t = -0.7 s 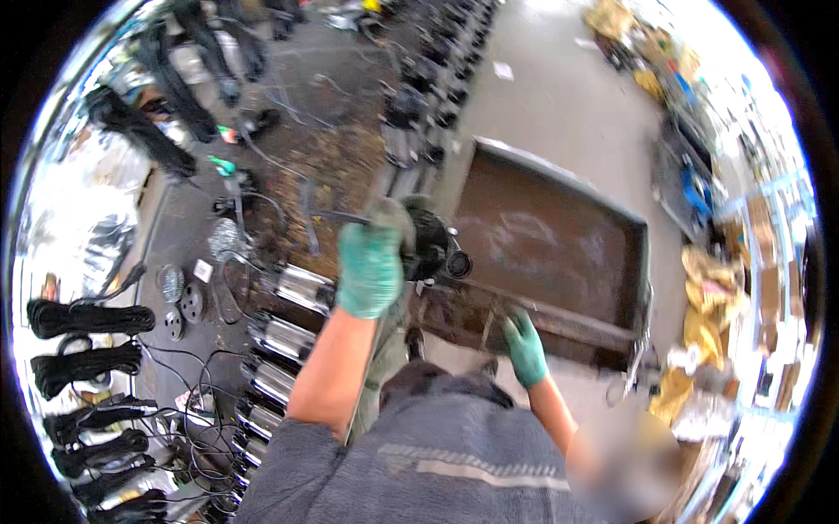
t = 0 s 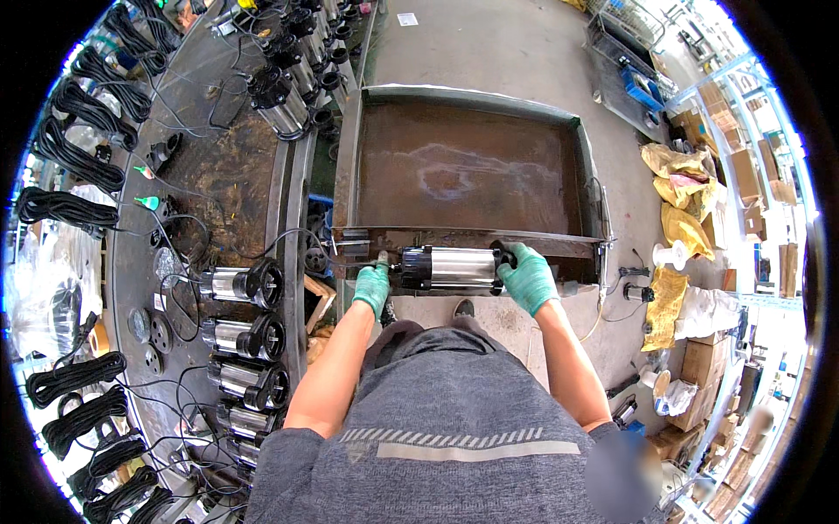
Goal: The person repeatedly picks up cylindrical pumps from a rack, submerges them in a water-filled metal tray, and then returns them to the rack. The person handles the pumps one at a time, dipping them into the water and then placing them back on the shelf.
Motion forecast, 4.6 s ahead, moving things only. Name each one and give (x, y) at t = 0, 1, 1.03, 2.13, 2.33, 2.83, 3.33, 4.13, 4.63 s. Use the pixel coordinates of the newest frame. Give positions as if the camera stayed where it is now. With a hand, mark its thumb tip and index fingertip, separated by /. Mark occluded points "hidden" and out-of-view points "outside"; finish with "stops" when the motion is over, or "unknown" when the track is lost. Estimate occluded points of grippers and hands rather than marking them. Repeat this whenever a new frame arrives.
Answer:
metal test plug with stem: hidden (590, 282) (589, 280) (506, 268) stops
left hand: (385, 255)/(391, 270) (414, 275)/(384, 257) stops
right hand: (503, 263)/(507, 246) (586, 279)/(590, 277) (585, 276)/(588, 275) (516, 266)/(511, 262) (514, 264)/(513, 267) (527, 269)/(518, 272) (529, 254)/(516, 259) (526, 263)/(518, 273) (520, 271)/(514, 259)

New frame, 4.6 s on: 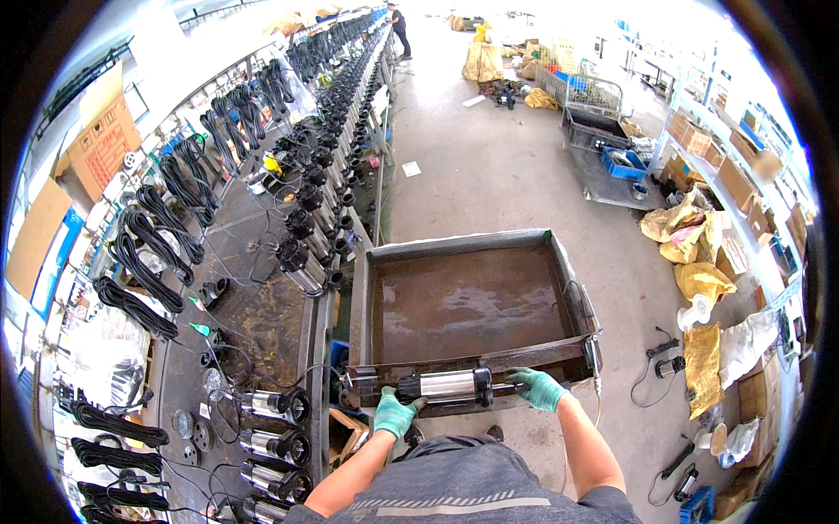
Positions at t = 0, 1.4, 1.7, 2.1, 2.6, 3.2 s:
metal air gun with hose: (594, 356) (594, 356) (594, 356) (594, 356) (594, 351) (540, 399)
right hand: (516, 384)/(510, 375) (506, 375)/(506, 388) (511, 373)/(508, 384) (541, 365)/(546, 365) (583, 336)/(598, 333) (528, 374)/(523, 378)

